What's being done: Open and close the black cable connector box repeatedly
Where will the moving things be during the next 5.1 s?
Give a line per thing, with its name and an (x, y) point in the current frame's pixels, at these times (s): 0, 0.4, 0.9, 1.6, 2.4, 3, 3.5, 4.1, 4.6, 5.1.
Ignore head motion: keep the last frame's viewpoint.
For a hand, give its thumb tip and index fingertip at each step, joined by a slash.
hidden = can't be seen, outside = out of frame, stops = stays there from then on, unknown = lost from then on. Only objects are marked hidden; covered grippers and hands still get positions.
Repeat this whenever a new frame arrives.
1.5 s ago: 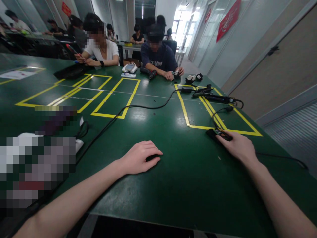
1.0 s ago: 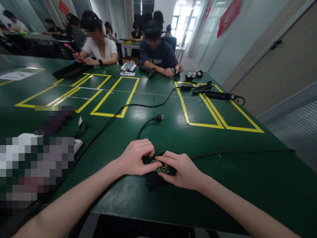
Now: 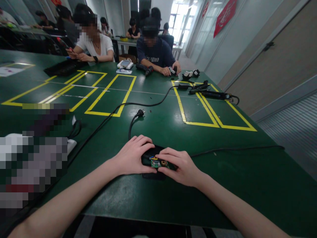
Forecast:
green circuit board with black power cable: (158, 163) (157, 160) (156, 157) (156, 151) (157, 163) (158, 153) stops
black connector box lid: (158, 149) (157, 144) (158, 142) stops
black connector box base: (154, 175) (154, 175) (154, 175) (154, 175) (154, 175) (158, 157) stops
left hand: (156, 173)/(155, 150) (156, 168)/(156, 151) (151, 152)/(151, 151) (148, 147)/(146, 149) (143, 163)/(142, 164) (147, 152)/(148, 153) (147, 150)/(147, 155) (148, 148)/(147, 154) (146, 140)/(147, 141) (148, 142)/(148, 142)
right hand: (158, 169)/(154, 159) (158, 167)/(153, 151) (159, 162)/(157, 152) (170, 150)/(169, 151) (170, 161)/(171, 163) (171, 153)/(168, 154) (168, 158)/(171, 157) (166, 157)/(170, 157) (171, 142)/(169, 142) (167, 145)/(167, 143)

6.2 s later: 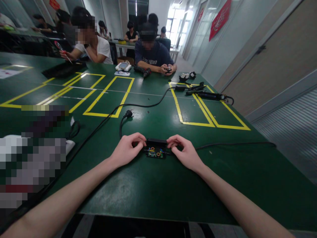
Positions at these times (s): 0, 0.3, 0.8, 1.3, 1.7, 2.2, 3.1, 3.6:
black connector box lid: (157, 143) (157, 146) (157, 150) (157, 150) (156, 150) (157, 147) (159, 153) (160, 155)
left hand: (143, 142)/(146, 144) (142, 140)/(146, 142) (147, 144)/(148, 144) (152, 153)/(151, 148) (151, 157)/(149, 150) (150, 154)/(151, 146) (157, 158)/(156, 152) (158, 158)/(158, 152)
right hand: (171, 147)/(166, 144) (171, 145)/(166, 141) (169, 146)/(164, 143) (163, 153)/(161, 150) (163, 151)/(160, 150) (159, 158)/(155, 143) (159, 160)/(160, 153) (160, 163)/(160, 154)

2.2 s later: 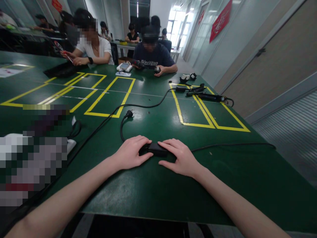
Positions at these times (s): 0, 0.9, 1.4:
black connector box lid: (158, 147) (159, 154) (160, 155)
left hand: (151, 155)/(152, 146) (158, 159)/(157, 152) (158, 159)/(159, 152)
right hand: (160, 158)/(155, 144) (159, 160)/(160, 154) (161, 164)/(160, 155)

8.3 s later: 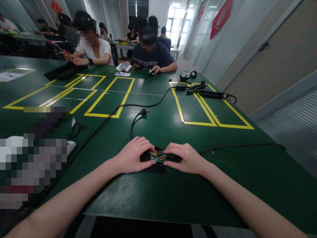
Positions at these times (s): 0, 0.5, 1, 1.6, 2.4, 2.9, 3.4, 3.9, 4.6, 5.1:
green circuit board with black power cable: (158, 157) (159, 155) (157, 156) (157, 156) (157, 155) (158, 147) (158, 146) (159, 143) (160, 156) (159, 151)
black connector box lid: (157, 149) (160, 146) (158, 139) (158, 139) (158, 142) (157, 137) stops
black connector box base: (155, 169) (155, 169) (155, 169) (155, 169) (155, 167) (156, 158) (159, 157) (159, 157) (159, 157) (159, 154)
left hand: (155, 161)/(154, 154) (157, 166)/(160, 149) (157, 161)/(158, 152) (155, 160)/(158, 152) (154, 159)/(158, 151) (148, 146)/(150, 144) (146, 143)/(147, 143) (147, 139)/(143, 143) (148, 148)/(138, 155) (147, 143)/(142, 148)
right hand: (163, 163)/(163, 156) (165, 160)/(161, 151) (164, 156)/(165, 155) (165, 153)/(163, 155) (161, 160)/(159, 147) (162, 152)/(160, 141) (168, 148)/(164, 138) (173, 142)/(174, 144) (173, 147)/(180, 155) (172, 144)/(175, 150)

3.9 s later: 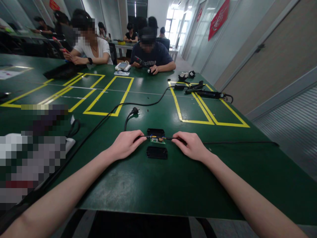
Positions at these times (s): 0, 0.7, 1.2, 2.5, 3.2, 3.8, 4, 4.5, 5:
green circuit board with black power cable: (157, 139) (158, 152) stops
black connector box lid: (156, 132) (156, 132) (156, 132) (157, 136) (159, 138) (159, 140) stops
left hand: (146, 137)/(142, 141) (147, 145)/(137, 152) (146, 141)/(141, 146) (148, 142)/(153, 142) (144, 140)/(147, 144) (143, 139)/(146, 139) (143, 139)/(147, 140) (143, 138)/(149, 139) (143, 137)/(150, 139)
right hand: (172, 139)/(173, 142) (171, 144)/(178, 152) (171, 142)/(173, 148) (166, 141)/(162, 141) (167, 143)/(167, 136) (167, 143)/(165, 140) (168, 144)/(164, 140) stops

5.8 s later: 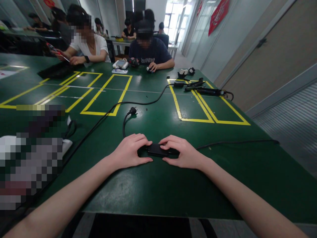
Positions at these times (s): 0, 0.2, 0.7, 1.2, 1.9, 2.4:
black connector box base: (157, 155) (156, 153) (157, 148) (157, 148) (158, 150) (159, 152)
left hand: (152, 160)/(151, 147) (150, 154)/(150, 145) (154, 148)/(154, 140) (154, 149)/(157, 141) (156, 152)/(160, 141) (154, 150)/(160, 143)
right hand: (164, 158)/(162, 153) (161, 155)/(157, 147) (159, 149)/(157, 142) (159, 149)/(155, 142) (159, 151)/(156, 146) (161, 158)/(160, 145)

